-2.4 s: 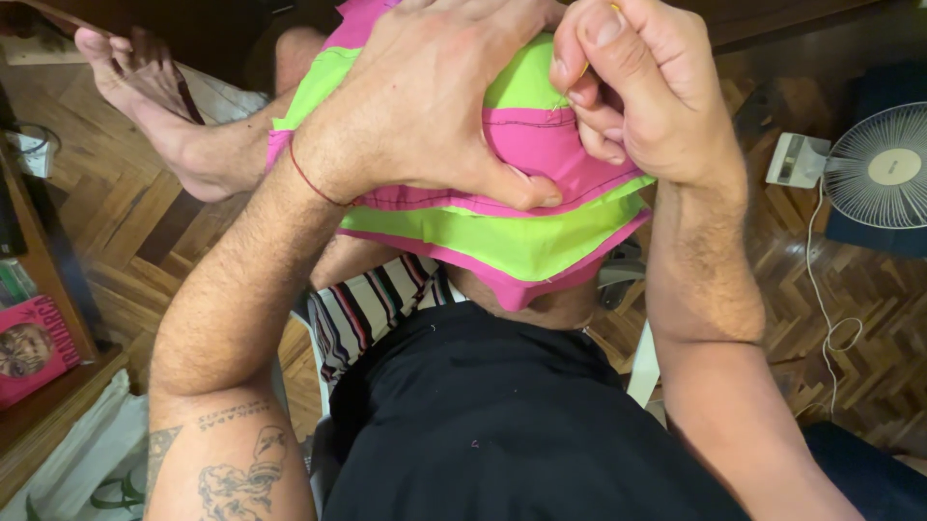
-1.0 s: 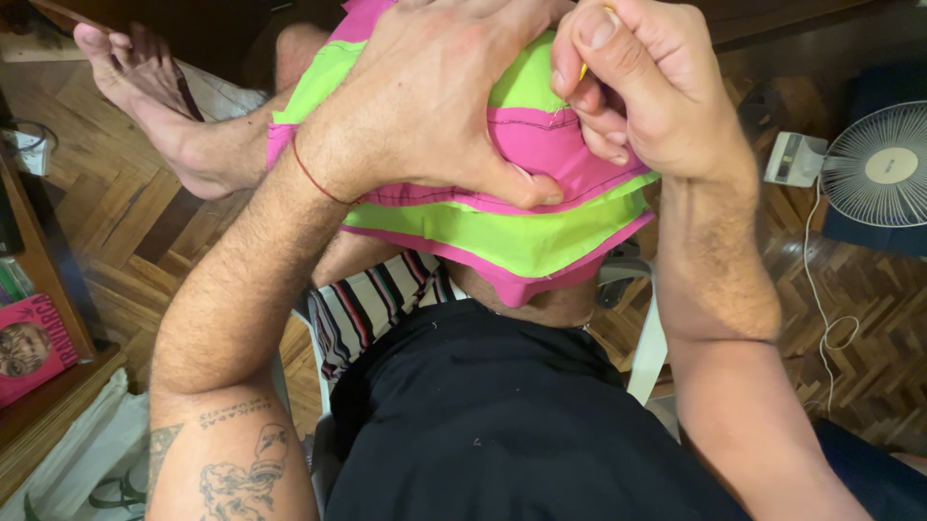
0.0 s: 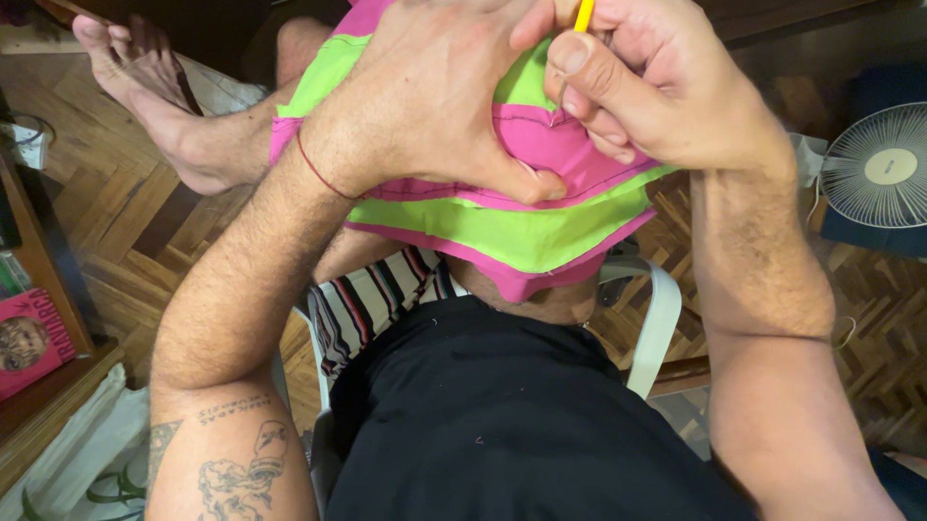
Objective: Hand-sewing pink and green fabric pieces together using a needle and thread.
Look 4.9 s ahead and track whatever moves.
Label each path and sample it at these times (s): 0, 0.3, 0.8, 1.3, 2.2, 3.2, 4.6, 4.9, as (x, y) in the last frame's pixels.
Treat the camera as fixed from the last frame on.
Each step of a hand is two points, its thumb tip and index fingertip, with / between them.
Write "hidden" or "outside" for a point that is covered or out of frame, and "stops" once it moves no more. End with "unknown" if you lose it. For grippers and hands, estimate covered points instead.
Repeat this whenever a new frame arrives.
pink and green fabric piece: (501, 145) (502, 143) (500, 137) (494, 129) (477, 120) (478, 127) stops
yellow-handled seam ripper: (578, 35) (578, 57) (642, 33) (613, 59) (596, 85) (603, 86) (600, 84) (587, 98)
left hand: (568, 184)/(542, 46) (572, 187)/(531, 54) (595, 178)/(562, 33) (569, 170)/(591, 66) (569, 168)/(552, 26) stops
right hand: (553, 44)/(521, 46) (562, 3)/(542, 71) (654, 6)/(610, 17) (643, 34)/(602, 48) (614, 63)/(588, 89) (624, 65)/(598, 86) (619, 65)/(590, 91) (603, 81)/(566, 97)

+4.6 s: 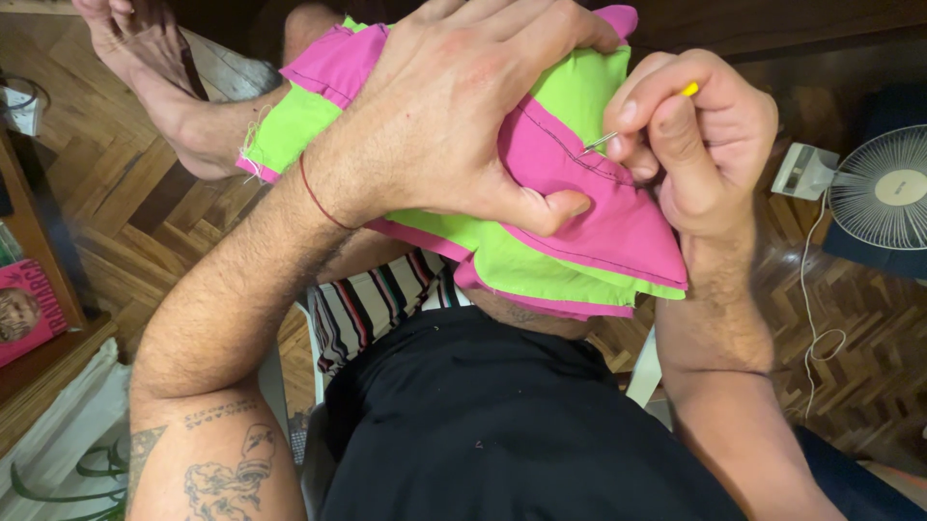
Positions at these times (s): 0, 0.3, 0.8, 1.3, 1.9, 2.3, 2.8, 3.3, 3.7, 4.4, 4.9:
yellow-handled seam ripper: (639, 120) (622, 132) (726, 132) (648, 117) (650, 132) (647, 135) (637, 134) (653, 119) (645, 124) (649, 121) (646, 115)
left hand: (596, 205)/(594, 53) (598, 205)/(596, 52) (621, 212)/(611, 26) (617, 187)/(611, 88) (619, 199)/(609, 83) (618, 200)/(609, 86) (617, 201)/(607, 86) (619, 200)/(610, 81) stops
right hand: (663, 106)/(625, 123) (644, 119)/(599, 126) (793, 101)/(732, 122) (698, 86)/(645, 105) (688, 118)/(639, 133) (686, 123)/(636, 136) (669, 110)/(628, 140) (702, 97)/(646, 120) (684, 105)/(639, 124) (683, 107)/(633, 126) (677, 93)/(629, 125)

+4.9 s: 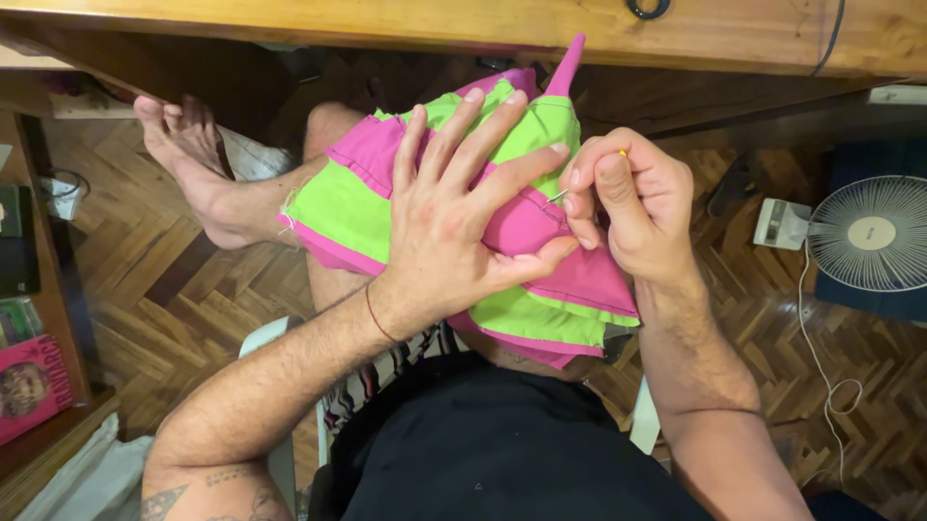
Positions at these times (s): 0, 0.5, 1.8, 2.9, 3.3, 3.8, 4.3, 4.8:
right hand: (606, 159)/(579, 185) (612, 180)/(584, 192) (612, 172)/(583, 189) (612, 174)/(584, 188) (608, 176)/(583, 190) (601, 159)/(575, 188) (607, 163)/(582, 182) (607, 168)/(578, 185)

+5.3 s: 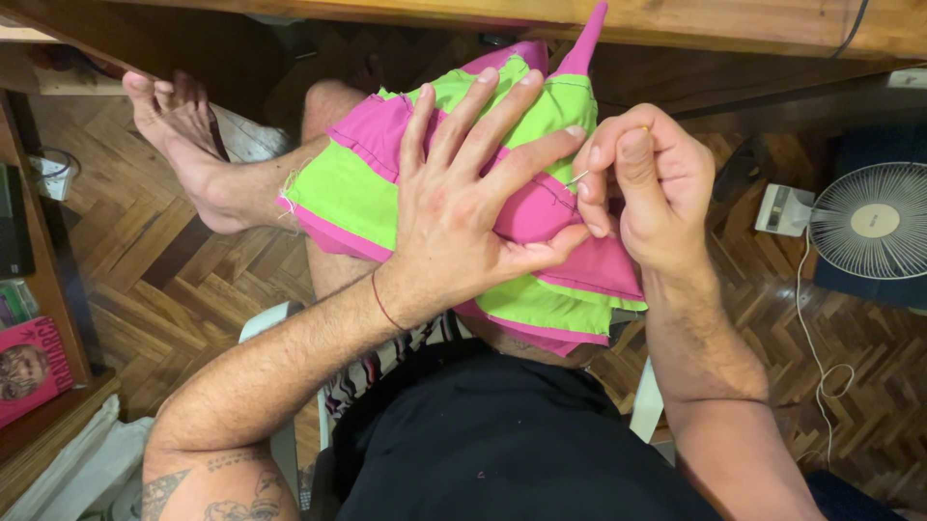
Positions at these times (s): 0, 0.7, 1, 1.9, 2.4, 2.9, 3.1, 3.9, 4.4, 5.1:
right hand: (625, 139)/(595, 163) (622, 159)/(588, 175) (619, 158)/(586, 173) (621, 149)/(589, 167) (619, 147)/(587, 166) (617, 121)/(588, 156) (624, 139)/(593, 159) (617, 129)/(587, 159) (619, 128)/(589, 156) (613, 123)/(585, 156)

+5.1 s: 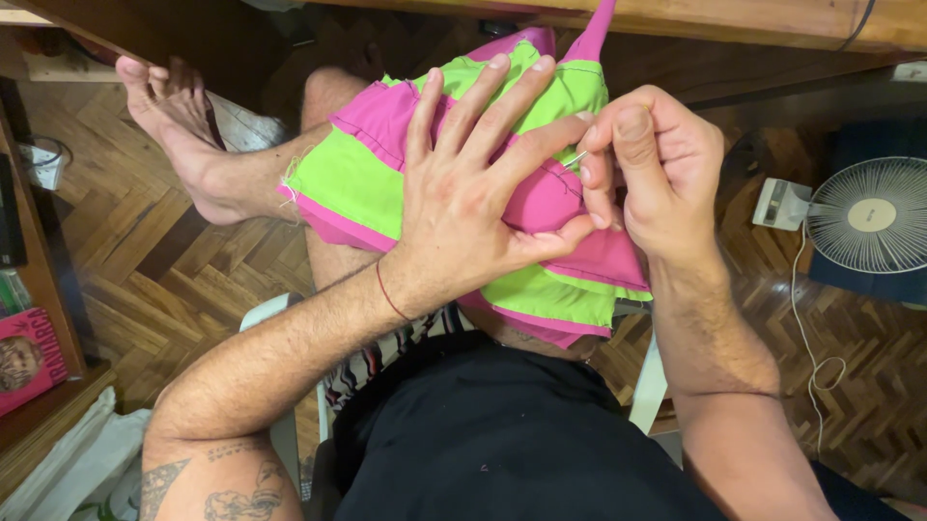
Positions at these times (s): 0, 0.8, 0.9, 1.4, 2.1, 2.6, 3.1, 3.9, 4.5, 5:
pink and green fabric piece: (504, 190) (504, 189) (505, 189) (508, 187) (537, 201) (525, 173) (528, 144) (525, 149) stops
yellow-handled seam ripper: (604, 140) (595, 144) (590, 151) (672, 187) (654, 259) (669, 159) (618, 173) (602, 178) stops
left hand: (608, 216)/(586, 123) (602, 218)/(580, 113) (603, 219)/(580, 111) (597, 222)/(581, 130) (519, 115)/(496, 116) (611, 176)/(601, 100) (594, 160)/(581, 84) (588, 168)/(584, 84) stops
right hand: (624, 112)/(593, 146) (603, 118)/(573, 148) (599, 123)/(568, 152) (724, 115)/(671, 174) (667, 271)/(616, 267) (658, 155)/(658, 138) (609, 171)/(606, 157) (597, 178)/(594, 161) stops

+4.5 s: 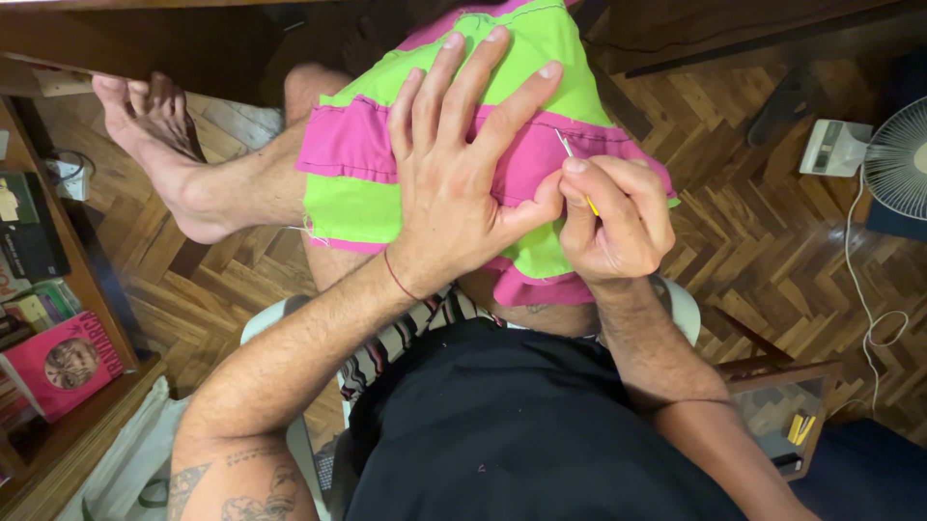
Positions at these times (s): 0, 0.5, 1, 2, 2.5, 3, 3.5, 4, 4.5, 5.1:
yellow-handled seam ripper: (581, 178) (584, 178) (585, 178) (633, 177) (651, 160) (611, 181) (588, 180) (588, 175) (589, 172) (602, 143)
left hand: (568, 168)/(552, 75) (570, 168)/(552, 76) (571, 169)/(552, 75) (573, 128)/(552, 125) (563, 175)/(556, 55) (595, 179)/(570, 80) (565, 168)/(562, 78) (566, 168)/(564, 80) (566, 166)/(564, 78) (563, 151)/(562, 57)
right hand: (574, 183)/(573, 163) (579, 180)/(577, 162) (580, 178)/(579, 162) (643, 194)/(623, 167) (658, 170)/(639, 141) (604, 179)/(603, 156) (579, 194)/(579, 168) (579, 187)/(579, 161) (579, 183)/(580, 159) (591, 146)/(589, 123)

